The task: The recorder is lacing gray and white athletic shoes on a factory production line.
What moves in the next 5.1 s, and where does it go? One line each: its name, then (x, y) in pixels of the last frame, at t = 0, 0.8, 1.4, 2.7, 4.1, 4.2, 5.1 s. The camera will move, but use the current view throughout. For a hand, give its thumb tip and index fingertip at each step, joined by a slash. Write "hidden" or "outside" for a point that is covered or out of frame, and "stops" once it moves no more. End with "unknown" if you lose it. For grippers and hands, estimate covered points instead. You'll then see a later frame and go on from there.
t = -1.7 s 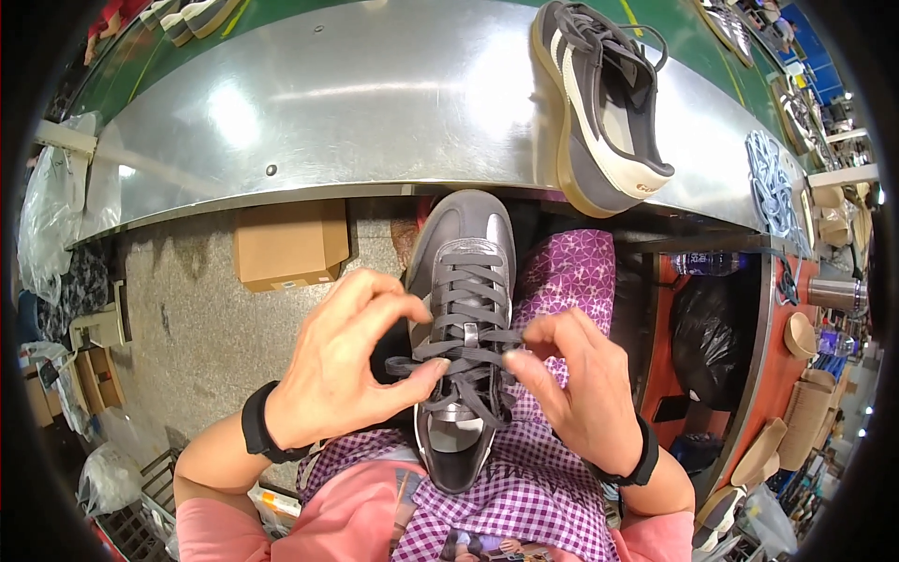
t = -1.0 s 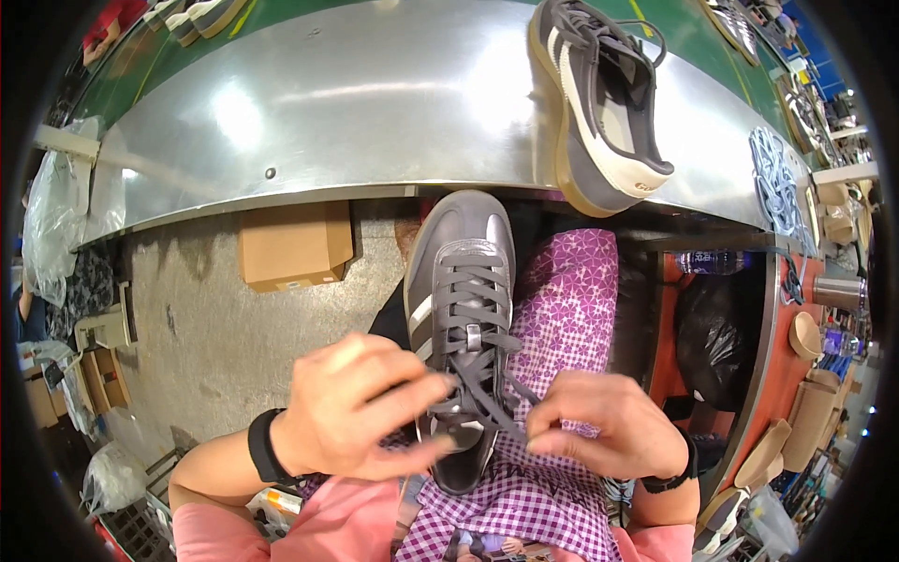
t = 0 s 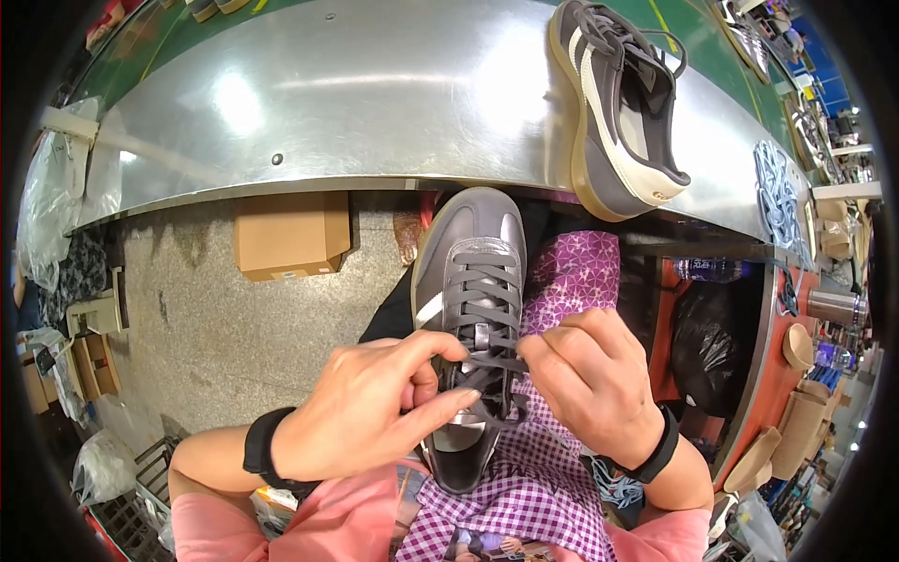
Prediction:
left hand: (464, 415)/(456, 363) (424, 403)/(420, 393) (444, 413)/(427, 390) (433, 490)/(432, 471) (404, 487)/(389, 474) (407, 505)/(398, 491) (242, 394)/(236, 310)
right hand: (539, 372)/(530, 342) (513, 400)/(516, 378) (515, 355)/(512, 345) (573, 475)/(578, 453) (534, 470)/(534, 446) (533, 471)/(532, 450) (488, 436)/(495, 393)

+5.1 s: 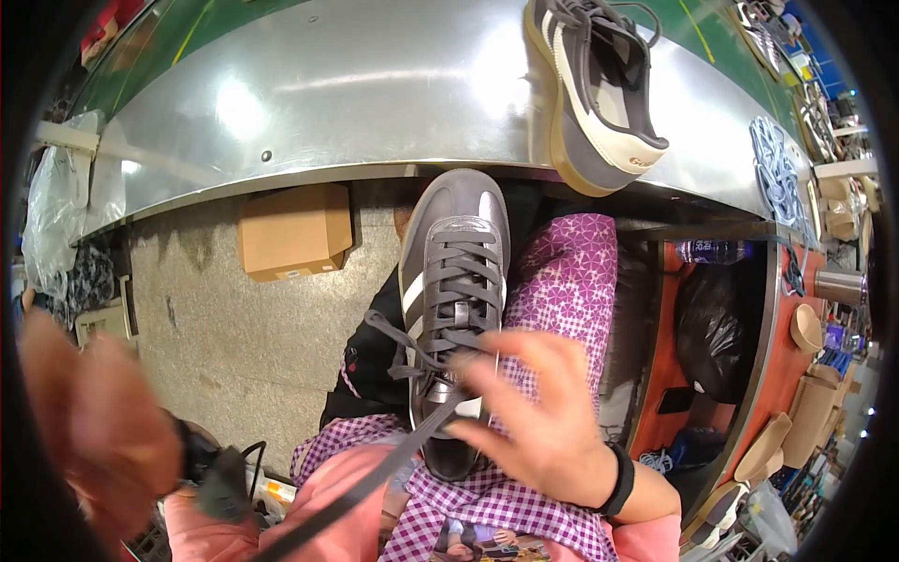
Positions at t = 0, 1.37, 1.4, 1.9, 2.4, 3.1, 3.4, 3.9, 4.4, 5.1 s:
gray sneaker with white stripes: (454, 312) (468, 291) (482, 290) (584, 321) (533, 318) (409, 135) (388, 50) (501, 32) stops
gray sneaker with white stripes: (594, 90) (594, 90) (594, 90) (594, 90) (594, 90) (594, 90) (573, 80) (587, 89) (582, 85) (568, 79)
gray sneaker with white stripes: hidden outside outside outside outside outside outside outside outside (235, 41)
gray sneaker with white stripes: hidden outside outside outside outside outside outside outside outside (300, 19)
left hand: (207, 356)/(204, 280) (505, 475)/(501, 451) (502, 469)/(499, 443) (453, 338)/(474, 310) (378, 286)/(379, 255) (308, 138)/(309, 83) (327, 58)/(333, 24) (390, 14)/outside outside (280, 54)/(251, 37)
right hand: (474, 420)/(475, 373) (509, 487)/(525, 404) (513, 472)/(522, 412) (508, 338)/(525, 338) (456, 374)/(514, 288) (621, 127)/(654, 99) (592, 86)/(601, 62) (620, 103)/(620, 74) (617, 113)/(621, 75) (601, 102)/(606, 73)

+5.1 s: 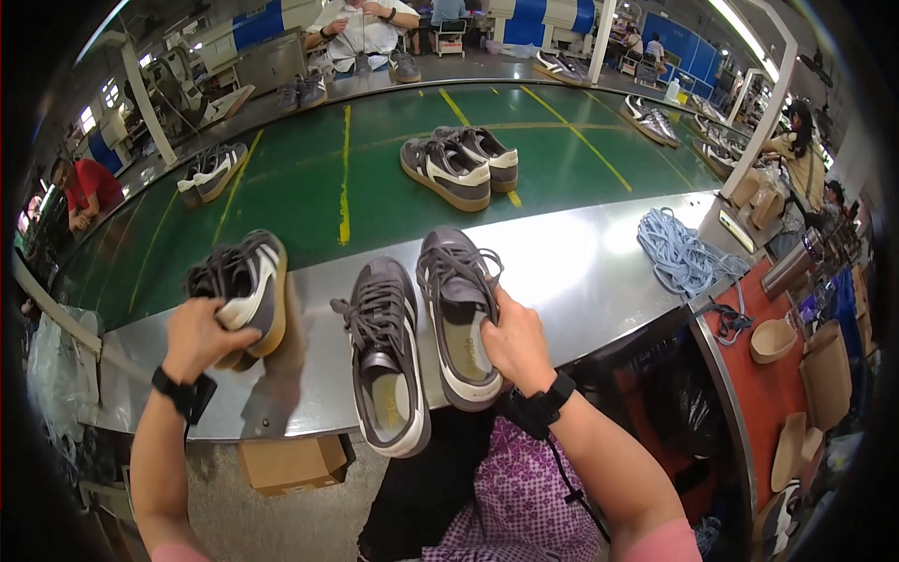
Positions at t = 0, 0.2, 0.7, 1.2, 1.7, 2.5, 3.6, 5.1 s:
gray sneaker with white stripes: (459, 316) (461, 316) (440, 378) (427, 509) (424, 516) (425, 512) (430, 513) (418, 516)
gray sneaker with white stripes: (214, 306) (198, 337) stops
gray sneaker with white stripes: (258, 292) (244, 314) stops
left hand: (252, 337)/(227, 316) (282, 405)/(253, 351) (397, 464)/(358, 414) outside/(391, 509) (414, 546)/(372, 470) outside/(433, 550) (403, 531)/(389, 529) (407, 552)/(392, 527)
right hand: (490, 322)/(491, 289) (486, 319)/(489, 285) (469, 396)/(475, 343) (462, 557)/(456, 511) (454, 523)/(453, 480) (469, 544)/(470, 536) (456, 506)/(469, 510) outside

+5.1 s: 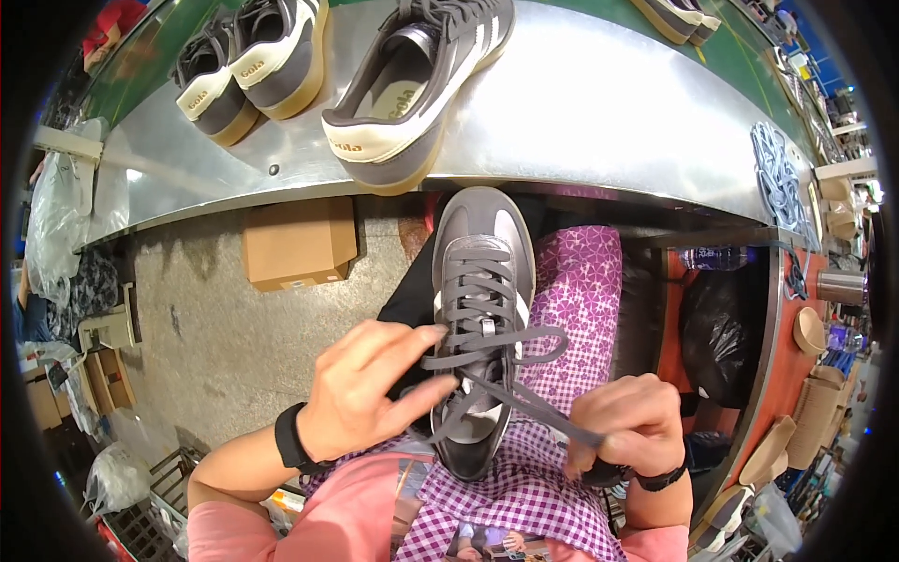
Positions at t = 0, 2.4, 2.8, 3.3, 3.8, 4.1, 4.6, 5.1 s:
gray sneaker with white stripes: (410, 84) (410, 84) (410, 84) (410, 84) (410, 84) (410, 84) (439, 69) (452, 77)
gray sneaker with white stripes: (479, 330) (492, 328) (495, 317) (507, 322) (502, 293) (484, 299) (557, 269) (528, 136)
left hand: (434, 382)/(429, 341) (461, 405)/(468, 304) (542, 468)/(532, 452) (478, 412)/(470, 393) (465, 388)/(472, 379) (460, 378)/(466, 383) (366, 175)/(404, 80) (475, 263)/(469, 192)
right hand: (569, 457)/(553, 444) (799, 417)/(792, 429) (687, 404)/(691, 405) (543, 475)/(532, 451) (480, 392)/(492, 372) (486, 390)/(525, 335) (563, 334)/(618, 275) (626, 138)/(635, 118)

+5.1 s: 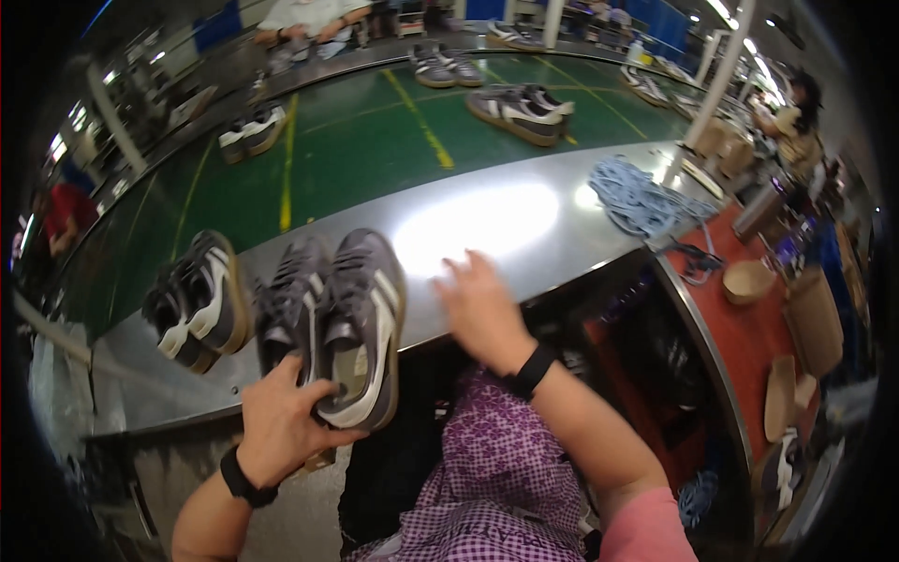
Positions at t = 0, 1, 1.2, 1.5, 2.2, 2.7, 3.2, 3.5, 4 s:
gray sneaker with white stripes: (292, 316) (309, 168) (309, 168) (309, 168) (309, 168) (309, 168) (309, 168) (309, 168) hidden
gray sneaker with white stripes: (361, 330) (356, 159) stops
gray sneaker with white stripes: (176, 320) (157, 314) (160, 314) (248, 323) (293, 313) (297, 332) (367, 476) (360, 481) (349, 479)
gray sneaker with white stripes: (216, 292) (207, 297) (210, 296) (324, 307) (347, 306) stops
left hand: (356, 432)/(330, 389) (211, 352)/(183, 306) (225, 341)/(198, 331) (349, 379)/(319, 357) (288, 312)/(244, 286) (291, 350)/(271, 295) (378, 529)/(337, 472) (383, 534)/(326, 466) (326, 495)/(326, 490)
right hand: (436, 289)/(441, 265) (468, 265)/(476, 240) (465, 265)/(472, 240) (467, 266)/(475, 239) (469, 269)/(473, 243) (388, 451)/(378, 408) (426, 527)/(404, 468) (412, 521)/(398, 455) (420, 465)/(420, 459)

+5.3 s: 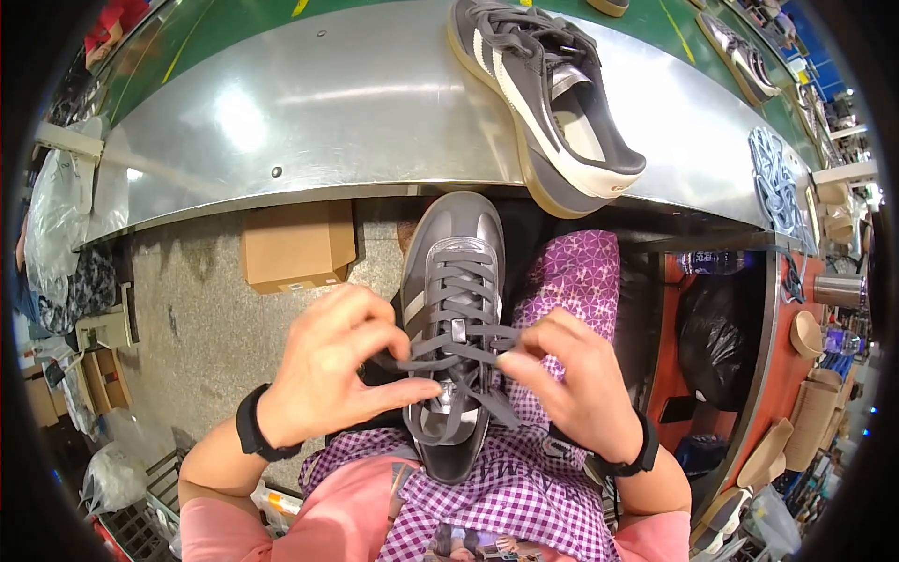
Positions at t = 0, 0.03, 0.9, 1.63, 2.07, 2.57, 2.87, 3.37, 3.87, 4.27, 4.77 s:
left hand: (406, 361)/(394, 344) (408, 367)/(398, 353) (386, 373)/(357, 335) (427, 443)/(414, 435) (335, 513)/(353, 491) (388, 397)/(390, 366) (446, 409)/(452, 390) (456, 402)/(460, 377) (457, 401)/(465, 377) (444, 397)/(462, 371) (421, 386)/(410, 365)
right hand: (523, 345)/(528, 339) (518, 352)/(522, 347) (548, 359)/(550, 338) (518, 468)/(514, 461) (748, 474)/(720, 491) (654, 373)/(655, 321) (788, 350)/(770, 327) (520, 394)/(526, 378) (501, 403)/(501, 382) (496, 457)/(508, 434) (522, 450)/(541, 419)

